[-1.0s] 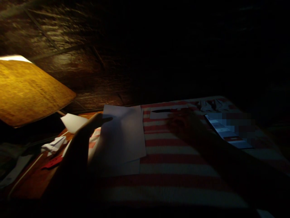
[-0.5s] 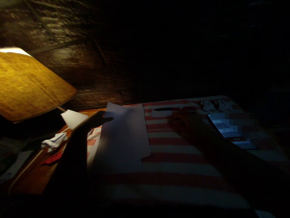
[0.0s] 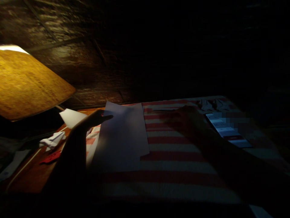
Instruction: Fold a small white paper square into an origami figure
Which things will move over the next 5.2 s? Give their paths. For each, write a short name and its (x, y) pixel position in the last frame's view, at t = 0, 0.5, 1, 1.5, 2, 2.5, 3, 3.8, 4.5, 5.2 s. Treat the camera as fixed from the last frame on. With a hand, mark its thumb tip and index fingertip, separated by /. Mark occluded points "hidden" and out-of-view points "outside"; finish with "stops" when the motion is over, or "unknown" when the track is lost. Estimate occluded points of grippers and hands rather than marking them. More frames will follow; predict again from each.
narrow white paper strip: (161, 111) (173, 108) (170, 110) (168, 123) (175, 128) (169, 123) (166, 120) (165, 120) (165, 127) (151, 113)
right hand: (169, 121)/(174, 116) (185, 106)/(181, 104) (174, 111)/(178, 117) (171, 119)/(170, 117) (177, 117)/(175, 117) (179, 110)/(171, 110) (168, 125)/(168, 123) (167, 127)/(168, 124) (166, 122)/(172, 128) (169, 123)/(170, 119)

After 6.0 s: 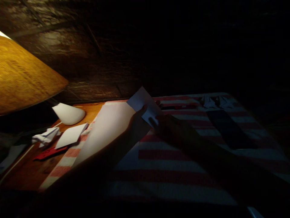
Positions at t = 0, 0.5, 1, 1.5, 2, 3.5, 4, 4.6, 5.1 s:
narrow white paper strip: (146, 108) (145, 114) (145, 114) (146, 114) (145, 113) (157, 113) (140, 109) (155, 115) (155, 112)
red-handled knife: (179, 107) (179, 107) (179, 107) (179, 107) (179, 107) (179, 107) (179, 107) (179, 107) (188, 109)
left hand: (149, 105)/(153, 103) (142, 101)/(146, 105) (145, 109)/(145, 104) (147, 113)/(145, 104) (151, 119)/(149, 104) (153, 100)/(152, 107) (139, 97)/(138, 100) (143, 120)/(150, 109) (148, 117)/(150, 118)
right hand: (161, 130)/(156, 118) (161, 132)/(157, 126) (161, 134)/(156, 124) (160, 134)/(155, 126) (161, 135)/(156, 128) (162, 133)/(172, 135) (163, 132)/(163, 134) (180, 109)/(184, 108) (179, 110)/(188, 109)

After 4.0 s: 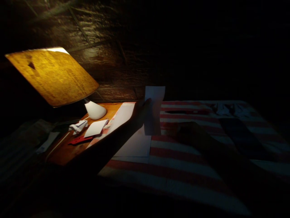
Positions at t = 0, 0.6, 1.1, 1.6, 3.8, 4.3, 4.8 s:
narrow white paper strip: (153, 111) (167, 118) (166, 114) (171, 114) (175, 111) stops
red-handled knife: (188, 112) (188, 112) (199, 113) (209, 105) (182, 109) stops
left hand: (153, 100)/(152, 102) (155, 121)/(162, 111) (160, 118)/(161, 119) (164, 120)/(163, 122) (143, 114)/(145, 115) (141, 114)/(143, 116) (136, 113)/(138, 112)
right hand: (173, 134)/(173, 135) (191, 114)/(195, 113) (190, 114)/(200, 114) (200, 109)/(206, 107) unknown

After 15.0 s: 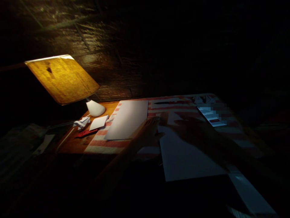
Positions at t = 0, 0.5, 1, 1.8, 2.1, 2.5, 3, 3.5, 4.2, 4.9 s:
large white paper sheet: (187, 150) (183, 154) (183, 155) (183, 156) (184, 156) (182, 157) (181, 153) stops
left hand: (163, 135)/(164, 123) (155, 131)/(160, 123) (164, 136)/(164, 123) (163, 136)/(161, 125) (162, 135)/(161, 122) (159, 132)/(161, 122) stops
right hand: (185, 128)/(177, 123) (181, 143)/(169, 138) (185, 148)/(170, 144) (186, 150)/(170, 146) (186, 151)/(171, 148) (169, 162)/(163, 145) (172, 169)/(163, 146) (171, 165)/(162, 145) (170, 160)/(160, 147) (172, 166)/(161, 147)

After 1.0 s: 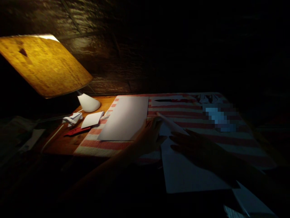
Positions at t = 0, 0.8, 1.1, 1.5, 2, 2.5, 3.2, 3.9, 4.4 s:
left hand: (165, 138)/(166, 123) (164, 137)/(162, 125) (164, 137)/(163, 122) (160, 133)/(163, 122) stops
right hand: (189, 152)/(172, 148) (190, 155)/(172, 150) (189, 156)/(173, 152) (171, 169)/(165, 149) (173, 176)/(164, 149) (173, 172)/(163, 149) (172, 167)/(161, 151) (173, 173)/(162, 150) (173, 172)/(162, 151)

